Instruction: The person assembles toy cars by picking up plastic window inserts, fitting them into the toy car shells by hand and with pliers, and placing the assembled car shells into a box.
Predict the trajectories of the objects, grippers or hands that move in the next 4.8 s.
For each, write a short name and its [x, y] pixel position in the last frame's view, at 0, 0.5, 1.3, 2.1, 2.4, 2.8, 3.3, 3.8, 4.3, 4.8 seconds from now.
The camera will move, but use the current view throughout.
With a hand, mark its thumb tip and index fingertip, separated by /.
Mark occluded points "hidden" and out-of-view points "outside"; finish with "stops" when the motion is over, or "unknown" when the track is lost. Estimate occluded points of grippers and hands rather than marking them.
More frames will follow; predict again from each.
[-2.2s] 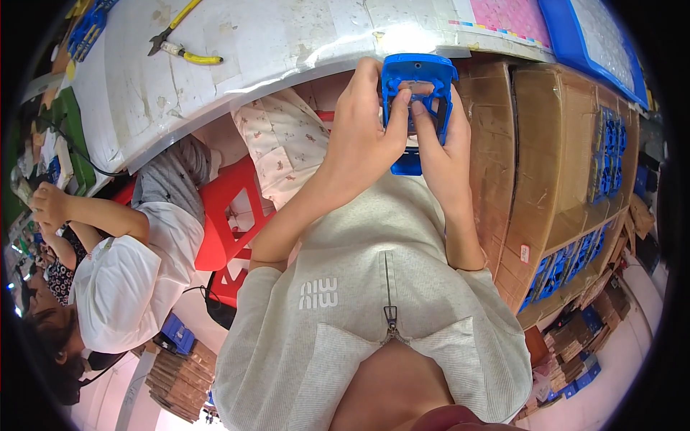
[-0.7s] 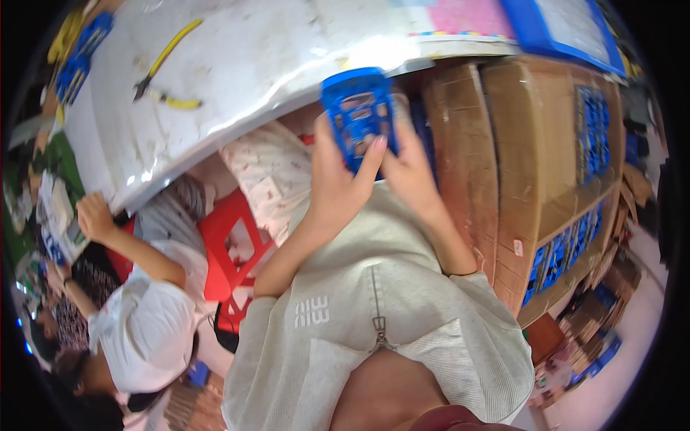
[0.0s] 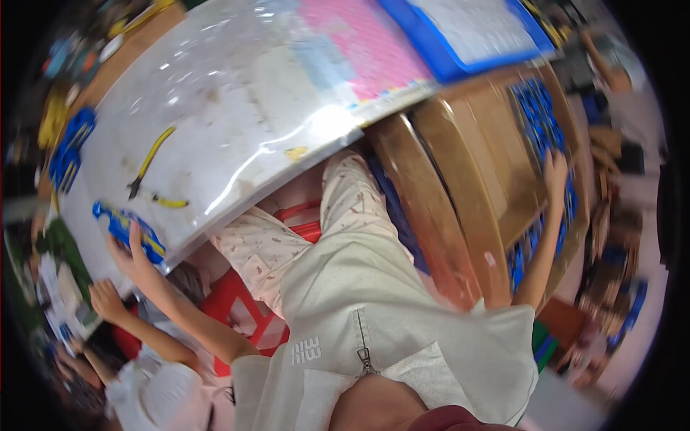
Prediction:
blue toy car shell: [129, 231] [98, 210] [99, 219] hidden hidden hidden hidden hidden hidden hidden
blue toy car shell: hidden hidden [551, 134] [405, 148] [391, 146] [376, 163] [380, 160] [379, 162] [374, 171] [370, 184]
clear plastic window insert: hidden hidden [160, 95] [332, 200] [338, 214] [383, 189] [385, 178] [391, 187] [377, 173] [379, 191]
left hand: [131, 221]/[117, 219] [112, 207]/[97, 223] [163, 100]/[151, 92] [318, 224]/[319, 216] [331, 244]/[330, 236] [370, 226]/[374, 227] [377, 213]/[381, 214] [385, 225]/[391, 225] [394, 213]/[392, 203] [356, 175]/[337, 161]
right hand: [549, 150]/[551, 149] [545, 147]/[550, 153] [556, 140]/[565, 146] [423, 118]/[383, 142] [408, 116]/[369, 147] [393, 134]/[359, 145] [400, 133]/[366, 144] [399, 137]/[365, 147] [393, 148]/[365, 150] [390, 155]/[360, 162]

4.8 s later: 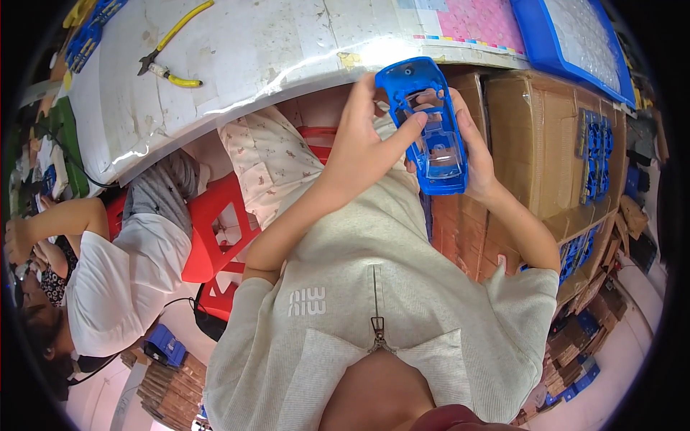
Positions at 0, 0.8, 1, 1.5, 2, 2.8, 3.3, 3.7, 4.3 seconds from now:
blue toy car shell: [426, 126] [419, 124] [419, 124] [420, 125] [421, 125] [414, 121] [405, 111] [407, 109] [359, 120]
clear plastic window insert: [433, 138] [422, 130] [422, 132] [422, 133] [423, 131] [416, 124] [409, 115] [411, 113] [365, 128]
left hand: [415, 109]/[396, 85] [416, 110]/[406, 94] [416, 110]/[407, 92] [415, 114]/[403, 93] [417, 113]/[403, 92] [414, 106]/[399, 94] [398, 94]/[384, 79] [403, 101]/[390, 87] [371, 105]/[364, 83]
right hand: [462, 103]/[421, 97] [426, 111]/[418, 108] [426, 114]/[418, 108] [428, 114]/[417, 105] [429, 114]/[425, 109] [422, 120]/[415, 108] [419, 126]/[407, 111] [423, 125]/[414, 112] [428, 148]/[433, 115]

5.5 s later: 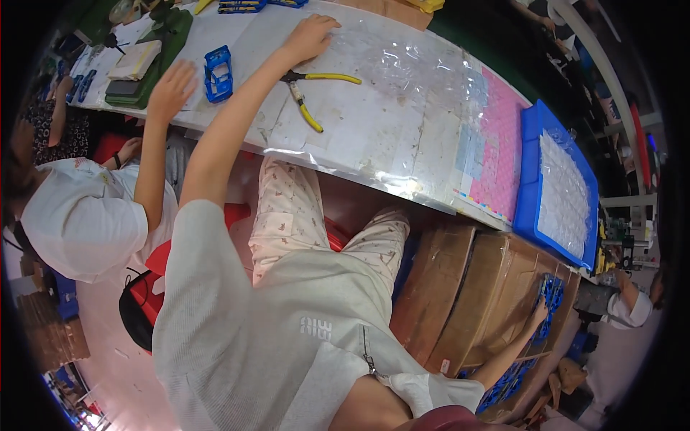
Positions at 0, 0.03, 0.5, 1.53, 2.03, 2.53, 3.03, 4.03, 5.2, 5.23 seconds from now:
blue toy car shell: [548, 302] [548, 300] [574, 300] [455, 224] [451, 226] [436, 236] [439, 235] hidden [434, 236] [434, 236]
clear plastic window insert: [335, 34] [336, 34] [361, 46] [372, 203] [380, 213] [434, 242] [440, 239] stops
left hand: [324, 34]/[329, 24] [328, 34]/[332, 25] [363, 57]/[360, 49] [362, 230]/[370, 227] [366, 234]/[370, 233] [397, 270]/[404, 268] [416, 272]/[422, 263] [424, 273]/[425, 266] stops
right hand: [546, 294]/[539, 304] [546, 294]/[539, 303] [578, 311]/[572, 304] [481, 226]/[451, 219] [475, 227]/[446, 219] [459, 237]/[437, 223] [458, 240]/[447, 221] unknown

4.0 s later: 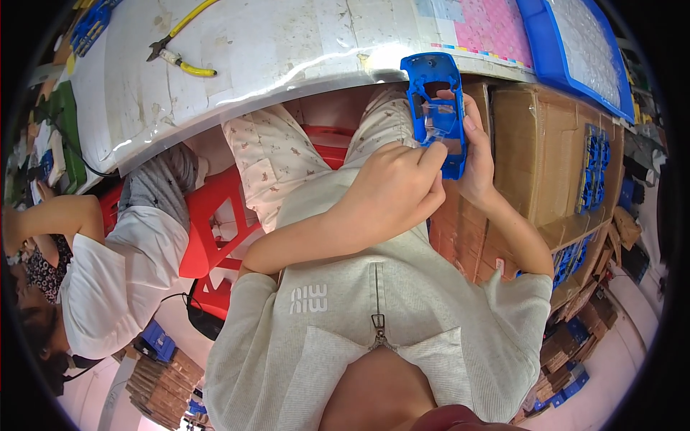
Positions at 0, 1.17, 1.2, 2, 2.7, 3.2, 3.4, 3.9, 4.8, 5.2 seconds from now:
clear plastic window insert: [440, 123] [435, 124] [435, 125] [434, 129] [439, 137] [440, 138] [439, 137] [439, 145] [432, 138] [433, 140]
left hand: [433, 179]/[429, 171] [428, 179]/[422, 172] [430, 178]/[422, 172] [437, 180]/[433, 177] [436, 179]/[446, 174] [425, 187]/[449, 181] [422, 193]/[446, 180] [415, 194]/[440, 182] [415, 195]/[442, 183] [424, 186]/[448, 170]

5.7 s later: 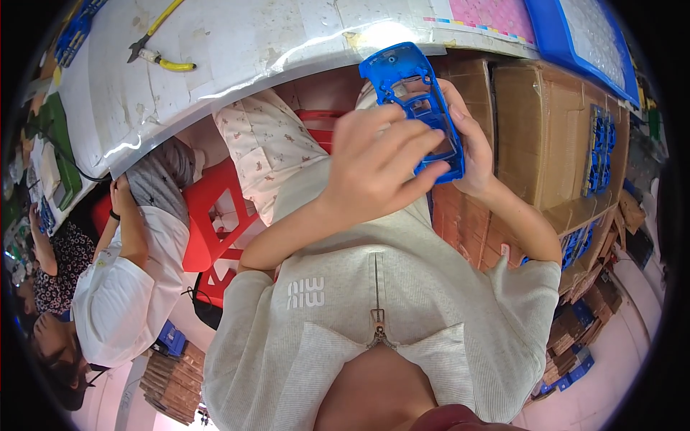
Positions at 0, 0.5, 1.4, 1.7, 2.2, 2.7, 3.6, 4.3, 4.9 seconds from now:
blue toy car shell: [417, 110] [405, 109] [414, 115] [410, 112] [396, 107] [396, 104] [246, 95] [81, 118] [81, 118]
blue toy car shell: hidden hidden hidden hidden hidden hidden hidden [593, 170] [644, 158]
clear plastic window insert: [422, 112] [408, 111] [416, 118] [413, 114] [399, 109] [399, 103] [249, 103] hidden hidden
left hand: [429, 165]/[430, 135] [391, 95]/[380, 84] [405, 103]/[390, 91] [398, 93]/[389, 78] [387, 95]/[381, 74] [397, 109]/[385, 77] [265, 90]/[215, 57] [112, 45]/[97, 38] outside
right hand: [454, 103]/[413, 84] [421, 116]/[402, 93] [420, 104]/[412, 98] [417, 108]/[409, 98] [411, 123]/[399, 101] [411, 119]/[401, 100] [506, 124]/[507, 117] [583, 172]/[590, 180] [633, 162]/[634, 161]

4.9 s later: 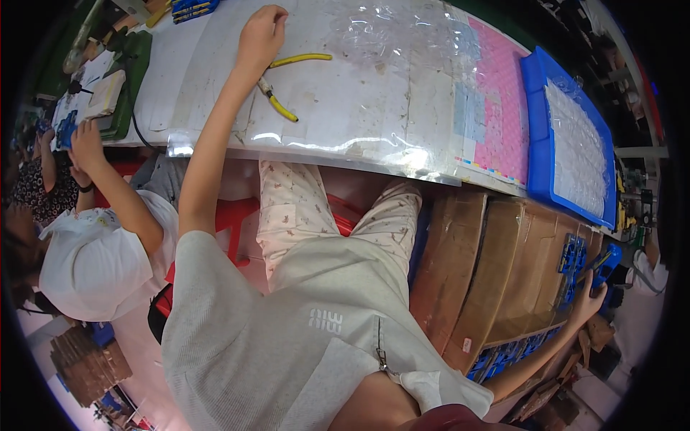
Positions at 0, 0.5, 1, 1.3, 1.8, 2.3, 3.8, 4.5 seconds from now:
blue toy car shell: [604, 269] [441, 207] [435, 205] [434, 204] [473, 196] [456, 202] [456, 197] [442, 201]
clear plastic window insert: [289, 17] [377, 129] [367, 131] [386, 153] [384, 192] [401, 199] [398, 213] [443, 211]
left hand: [288, 20]/[288, 15] [368, 134]/[374, 119] [358, 144]/[359, 119] [375, 158]/[375, 151] [360, 196]/[365, 203] [387, 195]/[395, 199] [381, 238]/[397, 230] [423, 240]/[441, 241]
right hand: [592, 275]/[594, 275] [450, 224]/[429, 194] [445, 220]/[423, 191] [443, 220]/[424, 192] [498, 211]/[449, 173] [475, 218]/[440, 186] [484, 195]/[449, 177] [469, 206]/[444, 180]

